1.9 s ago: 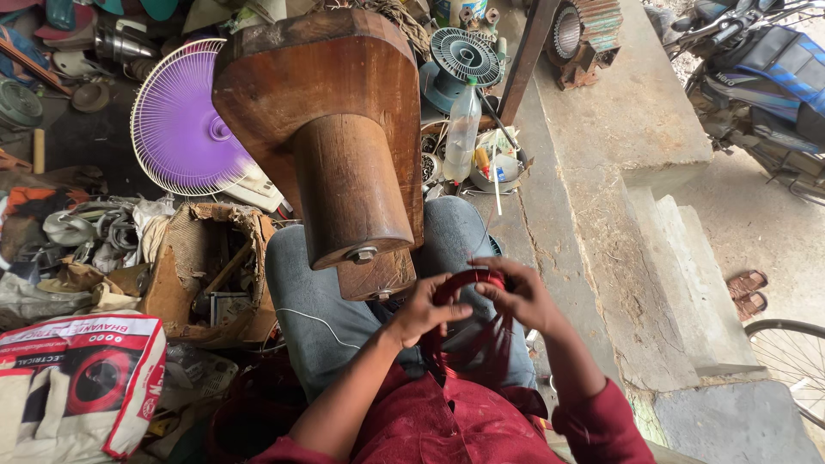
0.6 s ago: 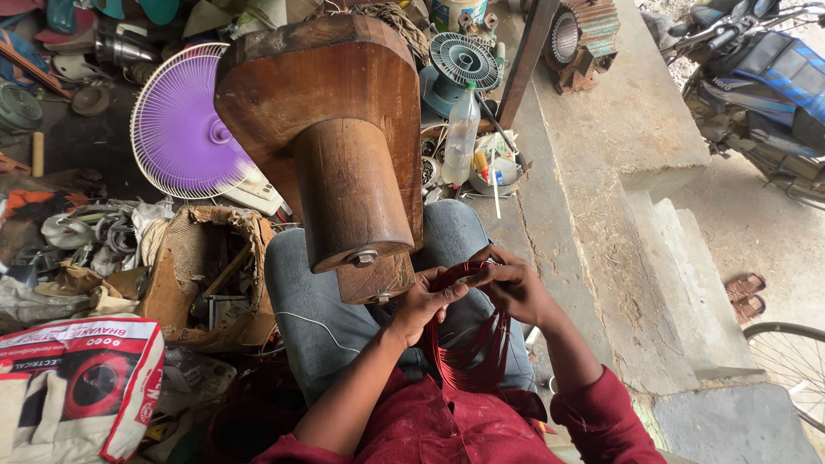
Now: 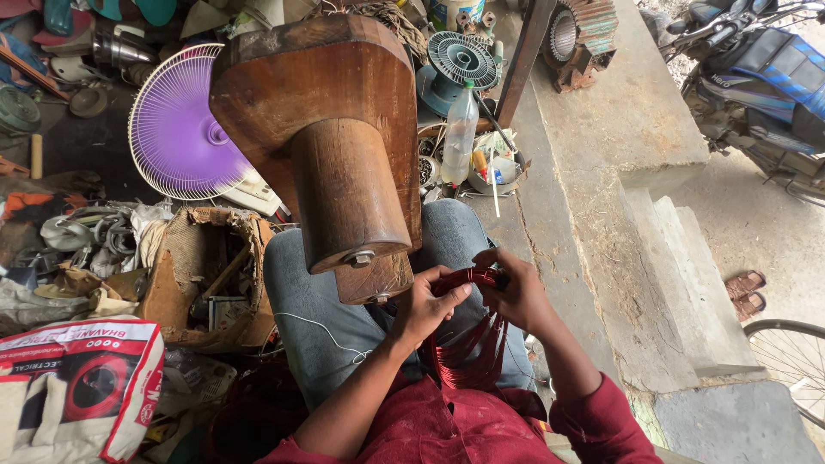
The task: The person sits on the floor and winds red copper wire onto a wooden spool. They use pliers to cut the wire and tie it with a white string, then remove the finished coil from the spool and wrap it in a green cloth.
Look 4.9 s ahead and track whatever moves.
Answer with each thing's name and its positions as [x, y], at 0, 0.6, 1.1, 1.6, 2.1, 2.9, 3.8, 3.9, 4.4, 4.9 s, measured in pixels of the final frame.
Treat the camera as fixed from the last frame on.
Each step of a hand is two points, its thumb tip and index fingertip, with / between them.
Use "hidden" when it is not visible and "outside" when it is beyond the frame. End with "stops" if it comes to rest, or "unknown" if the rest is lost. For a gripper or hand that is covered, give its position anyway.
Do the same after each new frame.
red copper wire coil: [467, 325] [467, 326] [465, 325] [467, 326] [468, 328] [468, 328] [484, 291] [488, 275] [507, 277] [512, 282]
left hand: [468, 287]/[464, 288] [462, 289]/[464, 287] [456, 288]/[456, 286] [463, 293]/[459, 287] [459, 296]/[457, 293] [462, 297]/[459, 290] [479, 282]/[451, 295] [485, 268]/[457, 286] [495, 277]/[513, 283] [511, 302]/[523, 292]
right hand: [484, 289]/[479, 261] [479, 289]/[507, 226] [488, 298]/[468, 277] [481, 283]/[487, 257] [469, 296]/[486, 248] [471, 294]/[470, 277] [494, 267]/[497, 253] [495, 261]/[500, 259] [503, 268]/[500, 258] [503, 271]/[502, 260]

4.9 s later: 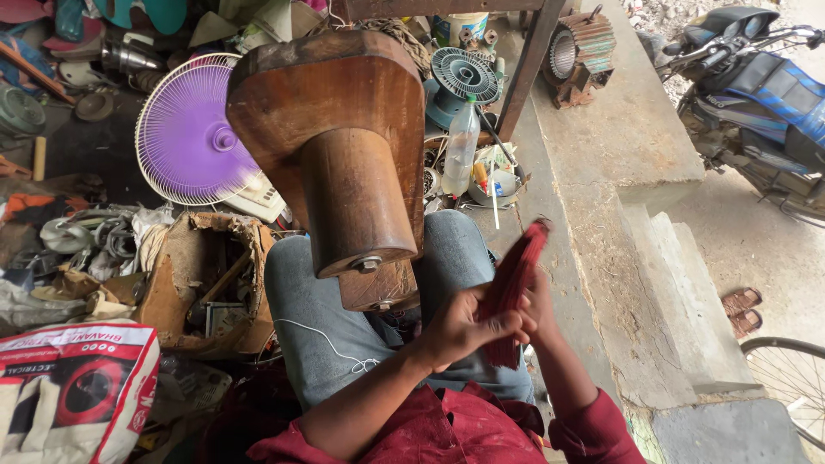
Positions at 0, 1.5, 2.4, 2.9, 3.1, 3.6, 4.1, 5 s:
red copper wire coil: [512, 294] [243, 363] [253, 316] [243, 291] [249, 282] [331, 231] [381, 246] [368, 297]
wooden coil winding frame: [346, 174] [384, 108] [318, 8] [315, 6] [292, 129] stops
left hand: [512, 314]/[523, 304] [165, 406]/[194, 396] [212, 350]/[227, 350] [202, 330]/[218, 326] [196, 323]/[223, 318] [269, 233]/[301, 245] [355, 238]/[372, 242] [311, 291]/[329, 286]
right hand: [503, 283]/[502, 272] [415, 136]/[420, 121] outside/[396, 21] [394, 18]/[413, 20] [411, 47]/[437, 31] [338, 217]/[334, 202] [360, 203]/[361, 210] [357, 254]/[363, 257]

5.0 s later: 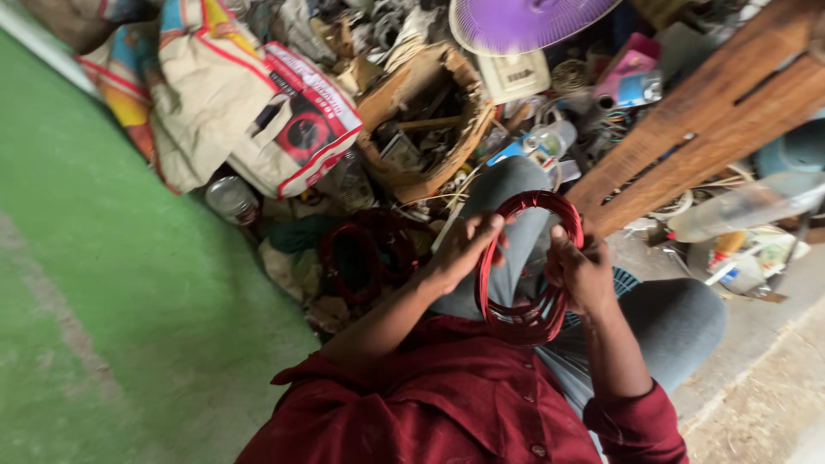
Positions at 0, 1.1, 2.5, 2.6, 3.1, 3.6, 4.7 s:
red copper wire coil: [528, 268] [559, 280] [548, 271] [545, 274] [522, 252] [531, 227] [521, 257]
red copper wire coil: [351, 260] [359, 256] [499, 241] [503, 247] hidden hidden hidden
left hand: [494, 221]/[506, 226] [353, 253]/[334, 255] [548, 273]/[560, 223] [557, 275]/[568, 230] [503, 213]/[513, 201] [469, 195]/[474, 200] [388, 247]/[360, 242]
right hand: [557, 227]/[557, 234] [597, 242]/[588, 235] [562, 249]/[531, 247] [558, 250]/[535, 257] [535, 235]/[534, 221] [552, 209]/[551, 201] [533, 238]/[536, 230]

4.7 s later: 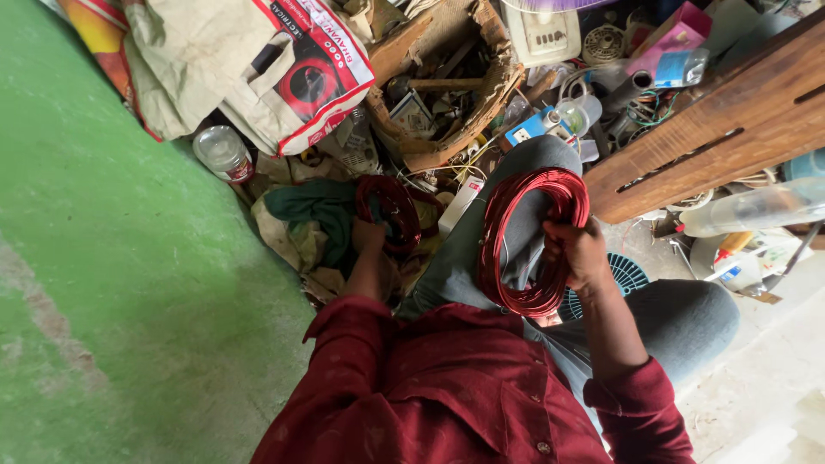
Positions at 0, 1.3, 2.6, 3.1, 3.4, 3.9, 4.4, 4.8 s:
red copper wire coil: [534, 242] [521, 263] [508, 261] [532, 293] [573, 365] [709, 392] [736, 385] [753, 415]
green cloth: [316, 213] [316, 213] [229, 203] [514, 237] hidden outside outside outside
left hand: [389, 215]/[360, 208] [388, 183]/[389, 179] [144, 185]/[133, 178] [352, 147]/[346, 144] [539, 283]/[562, 269] [532, 230]/[548, 210] [538, 292]/[538, 282] [473, 283]/[493, 265]
right hand: [549, 224]/[554, 216] [524, 236]/[524, 221] [513, 236]/[516, 216] [555, 282]/[567, 259] [613, 339]/[608, 326] [782, 421]/outside [788, 393]/[824, 392] [805, 424]/outside

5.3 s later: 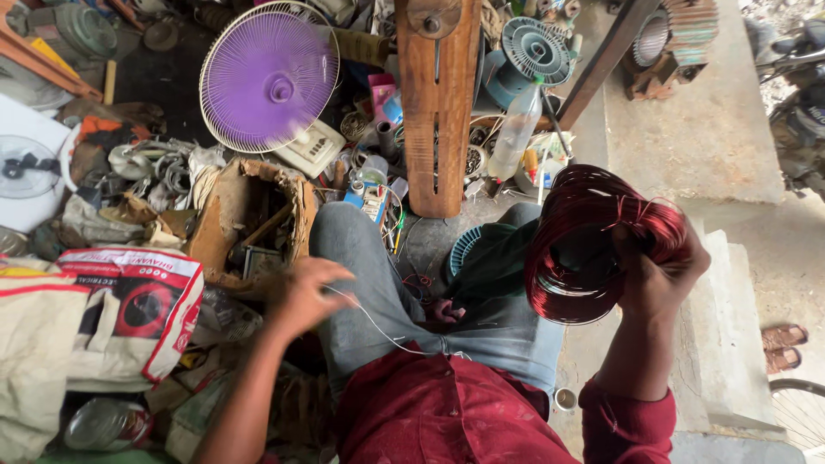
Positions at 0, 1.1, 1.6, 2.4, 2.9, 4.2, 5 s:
red copper wire coil: [596, 242] [533, 239] [553, 234] [586, 257] [532, 275] [545, 292] [545, 290]
green cloth: [496, 264] [496, 264] [467, 244] [489, 250] [500, 310] [529, 314] [517, 275]
left hand: [351, 300]/[346, 278] [357, 241]/[351, 228] [438, 219]/[442, 218] [477, 190]/[499, 188] [497, 218]/[521, 224] [523, 298]/[516, 237] [526, 268]/[518, 246]
right hand: [619, 228]/[637, 212] [547, 211]/[554, 194] [566, 207]/[578, 182] [622, 237]/[631, 213] [548, 256]/[557, 244] [564, 281]/[574, 265] [570, 279]/[582, 259]

